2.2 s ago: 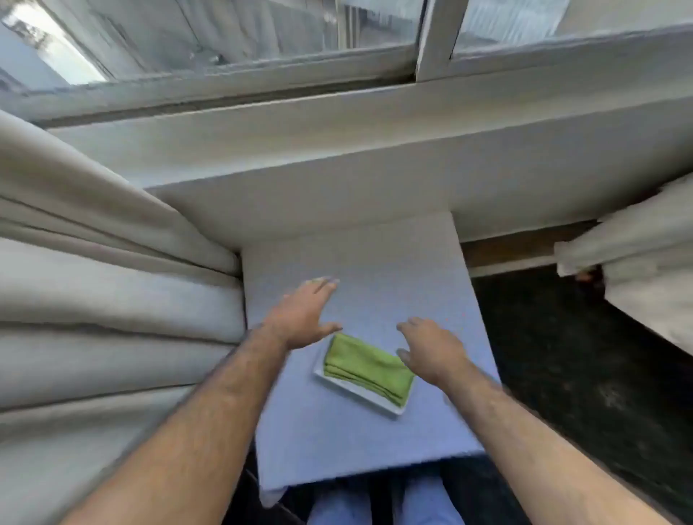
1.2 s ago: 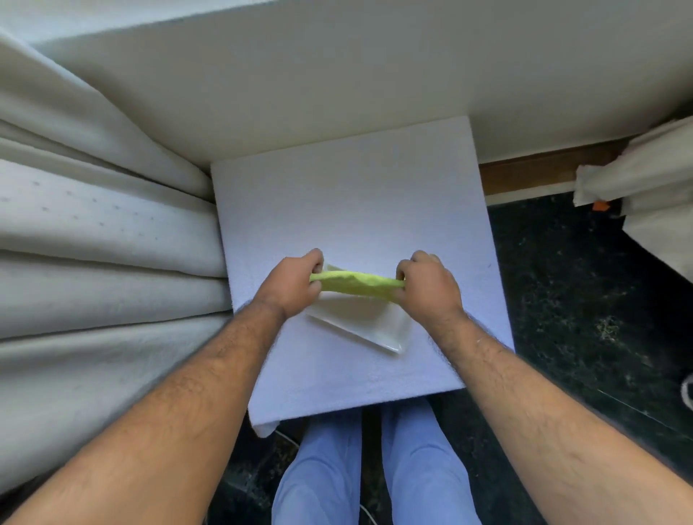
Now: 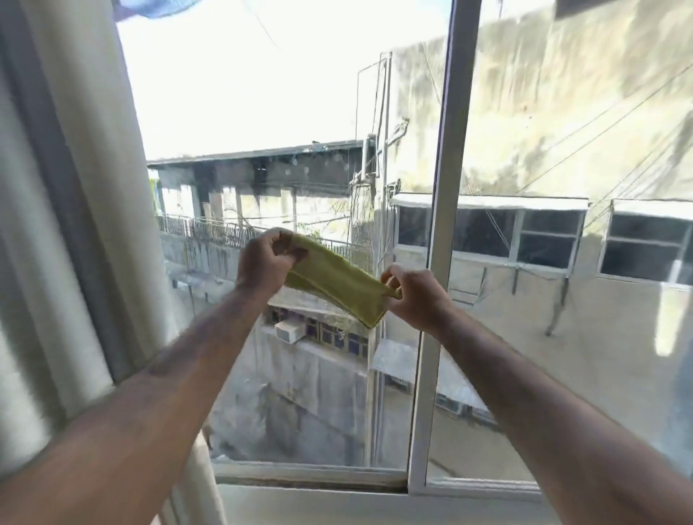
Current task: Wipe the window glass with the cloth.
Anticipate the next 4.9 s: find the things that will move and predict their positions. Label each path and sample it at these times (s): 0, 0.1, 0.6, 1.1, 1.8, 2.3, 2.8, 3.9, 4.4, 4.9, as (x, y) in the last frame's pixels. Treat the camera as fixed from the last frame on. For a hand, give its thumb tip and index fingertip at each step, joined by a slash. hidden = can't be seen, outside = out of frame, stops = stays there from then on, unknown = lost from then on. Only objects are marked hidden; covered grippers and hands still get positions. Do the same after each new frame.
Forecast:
folded green cloth: (336, 280) (328, 263) (297, 181) (292, 175) (294, 149) (290, 151) (287, 191) (316, 133) (291, 141) (284, 153)
left hand: (303, 253)/(295, 240) (305, 225)/(297, 211) (274, 137)/(277, 124) (314, 200)/(297, 181) (303, 169)/(294, 146) (299, 166)/(293, 146) (291, 209)/(289, 186) (319, 148)/(321, 125) (302, 152)/(290, 134) (294, 164)/(283, 144)
right hand: (387, 301)/(384, 284) (369, 297)/(364, 280) (427, 182)/(471, 136) (425, 185)/(466, 157) stops

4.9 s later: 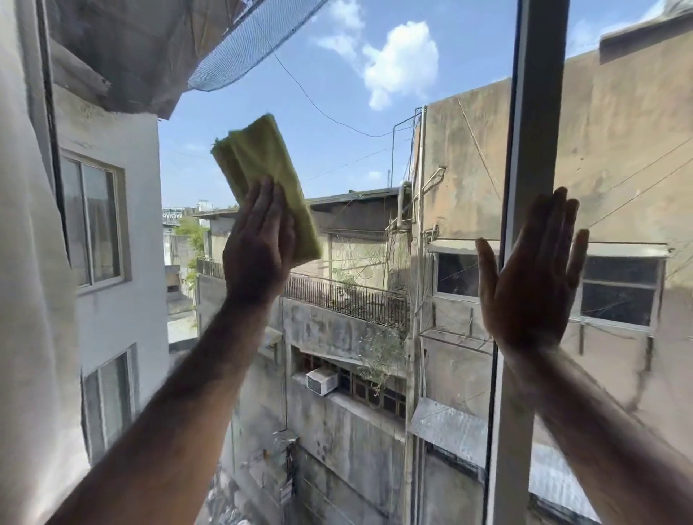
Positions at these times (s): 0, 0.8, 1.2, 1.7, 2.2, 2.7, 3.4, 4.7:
folded green cloth: (266, 195) (235, 173) (266, 195) (256, 172) (217, 174) (266, 192) (302, 232) (363, 365)
left hand: (285, 211)/(270, 184) (248, 189)/(244, 161) (274, 213)/(275, 186) (267, 190)/(262, 162) (237, 185)/(220, 169) (293, 212)/(281, 192) (307, 253)/(308, 230) (330, 348)/(311, 327)
right hand: (490, 236)/(560, 197) (490, 237)/(559, 198) (490, 237)/(561, 197) (489, 238)/(560, 198) (490, 238)/(561, 198) (489, 236)/(561, 198) (489, 236)/(559, 197) (383, 415)/(400, 400)

